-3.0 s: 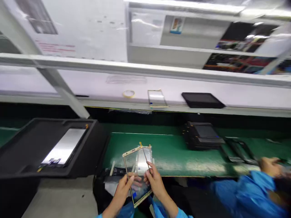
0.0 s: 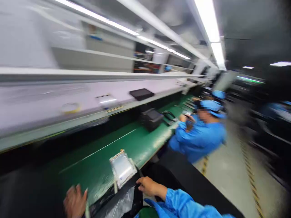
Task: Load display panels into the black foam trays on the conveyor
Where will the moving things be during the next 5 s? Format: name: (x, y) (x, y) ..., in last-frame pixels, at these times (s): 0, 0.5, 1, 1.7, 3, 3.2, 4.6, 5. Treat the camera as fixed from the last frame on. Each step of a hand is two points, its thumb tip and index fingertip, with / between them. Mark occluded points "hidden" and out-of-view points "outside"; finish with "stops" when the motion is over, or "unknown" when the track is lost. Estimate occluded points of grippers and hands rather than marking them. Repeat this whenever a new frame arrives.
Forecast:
black display panel: hidden hidden (28, 169) (93, 157) outside outside hidden hidden
left hand: (103, 175)/(99, 170) (87, 184)/(80, 180) (86, 184)/(79, 178) (78, 180)/(83, 174) outside outside unknown
right hand: (139, 190)/(134, 185) (85, 158)/(80, 156) (43, 167)/(34, 169) (102, 156)/(103, 153) outside outside unknown

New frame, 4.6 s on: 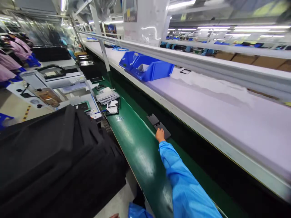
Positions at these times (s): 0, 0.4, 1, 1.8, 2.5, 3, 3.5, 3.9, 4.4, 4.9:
black display panel with silver back: (163, 130) (165, 131) (147, 138) (136, 147) hidden hidden hidden hidden hidden hidden
black display panel with silver back: (153, 119) (153, 119) (153, 119) (163, 129) outside outside hidden hidden hidden hidden
right hand: (158, 134)/(159, 130) (160, 131)/(161, 126) (154, 136)/(154, 133) (164, 128)/(164, 126) outside/(131, 209) outside unknown

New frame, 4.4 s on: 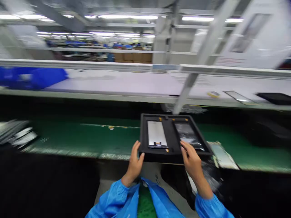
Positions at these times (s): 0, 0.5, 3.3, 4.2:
film-covered touchscreen glass: hidden hidden (219, 164) (215, 154)
left hand: (142, 154)/(139, 145) (137, 214)/(136, 204) (219, 164)/(220, 170) (215, 158)/(211, 157)
right hand: (181, 149)/(178, 143) (172, 210)/(164, 199) (223, 175)/(219, 167) (241, 182)/(233, 176)

